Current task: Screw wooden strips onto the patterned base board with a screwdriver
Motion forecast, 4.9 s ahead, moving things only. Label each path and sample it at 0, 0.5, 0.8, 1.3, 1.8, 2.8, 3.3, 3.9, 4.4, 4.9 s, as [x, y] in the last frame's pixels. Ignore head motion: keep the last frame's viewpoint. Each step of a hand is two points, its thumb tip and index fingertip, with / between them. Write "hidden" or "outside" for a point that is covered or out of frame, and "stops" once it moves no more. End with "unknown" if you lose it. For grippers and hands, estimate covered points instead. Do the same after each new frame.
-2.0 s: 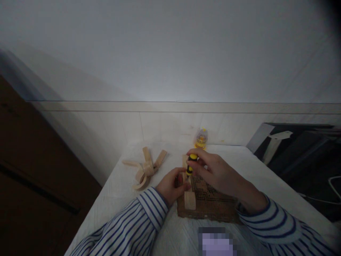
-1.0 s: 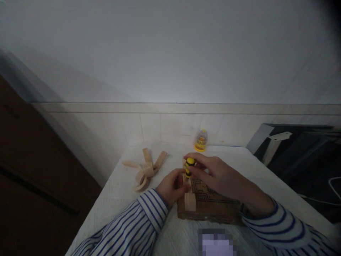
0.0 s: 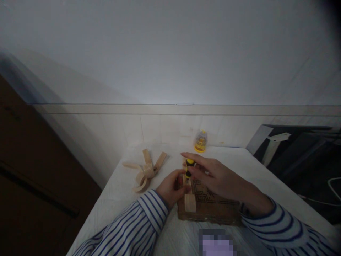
right hand: [190, 169]/[180, 155] [189, 166]/[183, 158] [189, 163]/[187, 158] [188, 170]/[178, 158] [193, 167]/[186, 156] [188, 174]/[179, 160] [190, 169]/[184, 160] [188, 166]/[189, 163] [191, 174]/[181, 158] [190, 169]/[187, 162]

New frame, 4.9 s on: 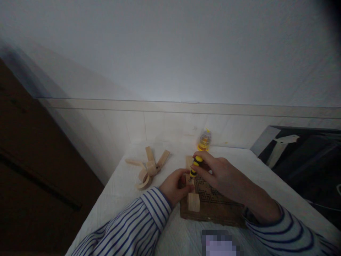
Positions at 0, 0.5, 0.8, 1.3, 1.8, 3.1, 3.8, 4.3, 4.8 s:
right hand: [194, 167]/[191, 160] [192, 168]/[191, 163] [192, 171]/[185, 156] [200, 168]/[188, 154] [197, 167]/[190, 155] [194, 168]/[187, 157] [192, 166]/[192, 162] [196, 166]/[185, 153] [192, 164]/[187, 154]

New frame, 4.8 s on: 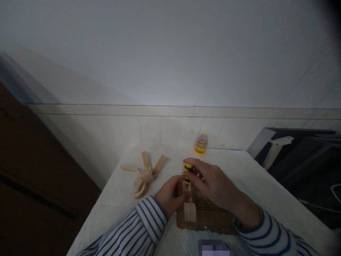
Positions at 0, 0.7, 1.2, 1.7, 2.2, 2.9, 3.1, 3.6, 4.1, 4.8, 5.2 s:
yellow and black screwdriver: [188, 174] [191, 170] [189, 169] [189, 168] [189, 166] [188, 168] stops
right hand: [187, 174]/[182, 163] [192, 171]/[185, 159] [189, 168]/[185, 161] [186, 170]/[185, 163] [192, 169]/[181, 156] [188, 168]/[182, 158] [190, 170]/[180, 154] [189, 168]/[181, 157] [186, 169]/[181, 158] [192, 171]/[180, 156] [189, 171]/[180, 158]

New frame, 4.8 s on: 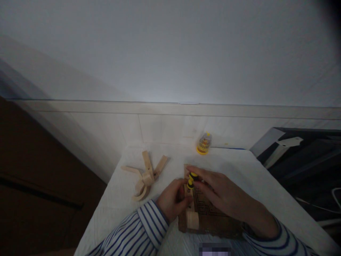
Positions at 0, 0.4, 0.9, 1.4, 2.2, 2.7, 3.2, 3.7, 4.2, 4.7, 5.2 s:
right hand: [197, 185]/[185, 168] [194, 183]/[185, 169] [193, 183]/[187, 166] [197, 184]/[185, 174] [194, 183]/[187, 175] [198, 185]/[184, 173] [194, 185]/[190, 179] [195, 190]/[183, 180] [197, 185]/[185, 174] [194, 185]/[187, 174] [196, 185]/[184, 172]

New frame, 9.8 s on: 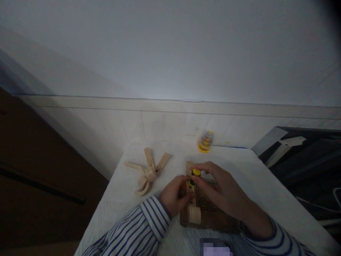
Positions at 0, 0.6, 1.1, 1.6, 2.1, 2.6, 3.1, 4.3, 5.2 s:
right hand: [197, 179]/[193, 171] [200, 183]/[188, 173] [200, 181]/[197, 175] [199, 178]/[196, 173] [203, 183]/[189, 169] [204, 184]/[189, 169] [199, 183]/[190, 171] [204, 187]/[190, 171] [199, 184]/[197, 177]

